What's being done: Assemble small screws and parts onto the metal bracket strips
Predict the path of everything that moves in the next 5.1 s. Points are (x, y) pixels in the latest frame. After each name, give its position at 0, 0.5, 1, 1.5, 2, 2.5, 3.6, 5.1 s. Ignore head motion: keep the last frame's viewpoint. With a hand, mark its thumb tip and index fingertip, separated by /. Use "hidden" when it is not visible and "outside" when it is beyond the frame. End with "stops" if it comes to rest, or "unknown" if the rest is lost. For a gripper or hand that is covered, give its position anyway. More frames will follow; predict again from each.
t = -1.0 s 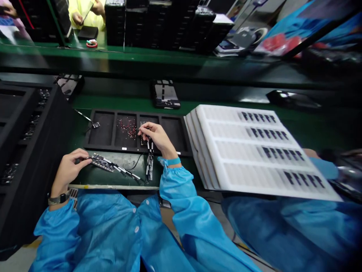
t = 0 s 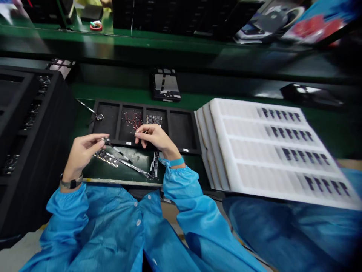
small circuit board with flex cable: (107, 141) (128, 140) (129, 141) (128, 141) (129, 143) (127, 138) (107, 127) (120, 127)
left hand: (106, 142)/(107, 136) (130, 139)/(129, 137) (130, 139)/(129, 138) (129, 140)/(129, 138) (130, 141)/(129, 139) (128, 137)/(126, 134) (106, 124)/(105, 122) (121, 125)/(115, 123)
right hand: (133, 135)/(136, 137) (129, 140)/(132, 142) (129, 141)/(133, 144) (129, 143)/(132, 145) (128, 144)/(132, 145) (125, 135)/(132, 135) (130, 111)/(130, 111) (124, 130)/(122, 132)

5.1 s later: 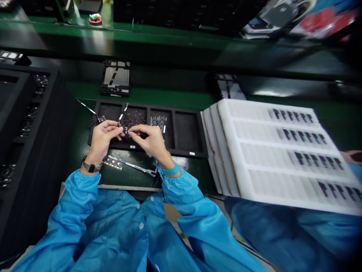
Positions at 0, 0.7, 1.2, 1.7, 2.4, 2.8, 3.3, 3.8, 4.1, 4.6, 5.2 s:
small circuit board with flex cable: (124, 130) (126, 132) (127, 135) (126, 136) (92, 76) (76, 83) (76, 83) (76, 83) (76, 83) (76, 83) hidden
small circuit board with flex cable: hidden hidden hidden hidden hidden hidden (98, 160) (95, 160) (91, 151) (128, 137) (134, 142)
left hand: (126, 128)/(118, 125) (128, 130)/(120, 128) (130, 133)/(120, 130) (130, 136)/(122, 132) (95, 88)/(97, 86) (99, 128)/(100, 127) (102, 162)/(102, 156) (101, 161)/(100, 161) (95, 153)/(96, 151) (129, 136)/(130, 133) (135, 141)/(137, 139)
right hand: (129, 133)/(127, 135) (129, 132)/(130, 136) (128, 133)/(130, 137) (128, 136)/(128, 137) (169, 120)/(168, 118) (151, 145)/(147, 145) (119, 173)/(112, 172) (116, 172)/(107, 173) (125, 158)/(121, 158) (136, 139)/(137, 142) (136, 142)/(137, 146)

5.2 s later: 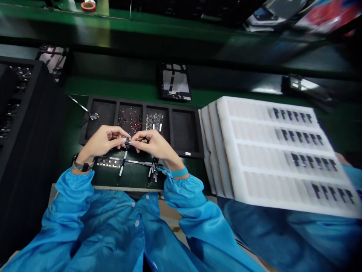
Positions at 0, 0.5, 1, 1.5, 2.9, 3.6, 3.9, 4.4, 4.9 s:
small circuit board with flex cable: (127, 143) (127, 144) (107, 137) (77, 123) (116, 131) (117, 133) (119, 132) (121, 132) (90, 61)
left hand: (128, 141)/(130, 139) (129, 142)/(130, 141) (115, 133)/(115, 129) (88, 117)/(88, 111) (123, 129)/(115, 124) (125, 128)/(117, 126) (125, 128)/(117, 128) (127, 130)/(117, 129) (95, 72)/(101, 60)
right hand: (129, 143)/(130, 146) (128, 145)/(131, 147) (146, 121)/(142, 120) (127, 121)/(126, 123) (121, 132)/(123, 134) (123, 132)/(126, 134) (123, 131)/(126, 133) (124, 133)/(125, 134) (147, 119)/(145, 118)

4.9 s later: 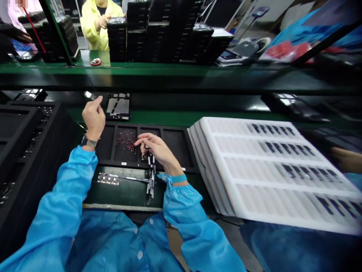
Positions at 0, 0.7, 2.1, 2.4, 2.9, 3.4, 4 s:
small circuit board with flex cable: (96, 101) (82, 119) stops
small circuit board with flex cable: hidden hidden (100, 182) (98, 183) (84, 176) (122, 154) (125, 157)
left hand: (100, 106)/(105, 98) (108, 138)/(111, 136) (101, 183)/(103, 181) (100, 183)/(100, 189) (92, 179)/(88, 175) (123, 157)/(125, 149) (126, 156)/(129, 152)
right hand: (141, 139)/(140, 138) (144, 138)/(145, 138) (117, 189)/(105, 186) (119, 189)/(107, 188) (138, 176)/(133, 177) (131, 153)/(132, 155) (128, 160)/(129, 162)

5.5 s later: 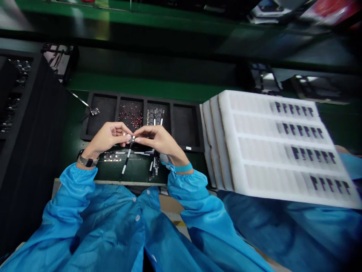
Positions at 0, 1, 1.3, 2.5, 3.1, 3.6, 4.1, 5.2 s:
small circuit board with flex cable: (131, 139) (97, 112) (102, 113) (125, 127) (126, 128) (127, 129) (112, 111) (224, 64)
left hand: (134, 140)/(130, 137) (98, 114)/(95, 103) (104, 116)/(101, 107) (127, 126)/(121, 122) (131, 127)/(121, 123) (129, 128)/(122, 124) (115, 113)/(112, 106) (216, 77)/(216, 77)
right hand: (133, 140)/(133, 137) (128, 116)/(128, 118) (128, 123)/(127, 124) (128, 130)/(128, 134) (127, 131)/(128, 135) (127, 132)/(129, 133) (149, 119)/(146, 119) (187, 108)/(182, 111)

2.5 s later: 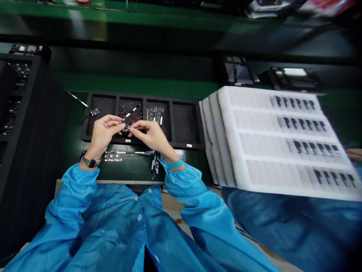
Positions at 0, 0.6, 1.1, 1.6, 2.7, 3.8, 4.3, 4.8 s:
small circuit board with flex cable: (126, 126) (127, 127) (127, 129) (111, 111) (223, 60) (198, 67) stops
small circuit board with flex cable: hidden hidden hidden hidden hidden (105, 151) (101, 151) (97, 151)
small black square module: hidden hidden hidden hidden hidden hidden (312, 136) outside
left hand: (128, 125)/(121, 122) (131, 126)/(122, 123) (130, 127)/(123, 124) (115, 112)/(112, 105) (215, 73)/(215, 73) (109, 154)/(106, 149) (109, 154)/(101, 153) (101, 152)/(98, 149)
right hand: (129, 129)/(129, 133) (127, 130)/(129, 134) (128, 131)/(130, 132) (148, 118)/(146, 117) (187, 105)/(182, 109) outside (305, 145)/(291, 131) outside

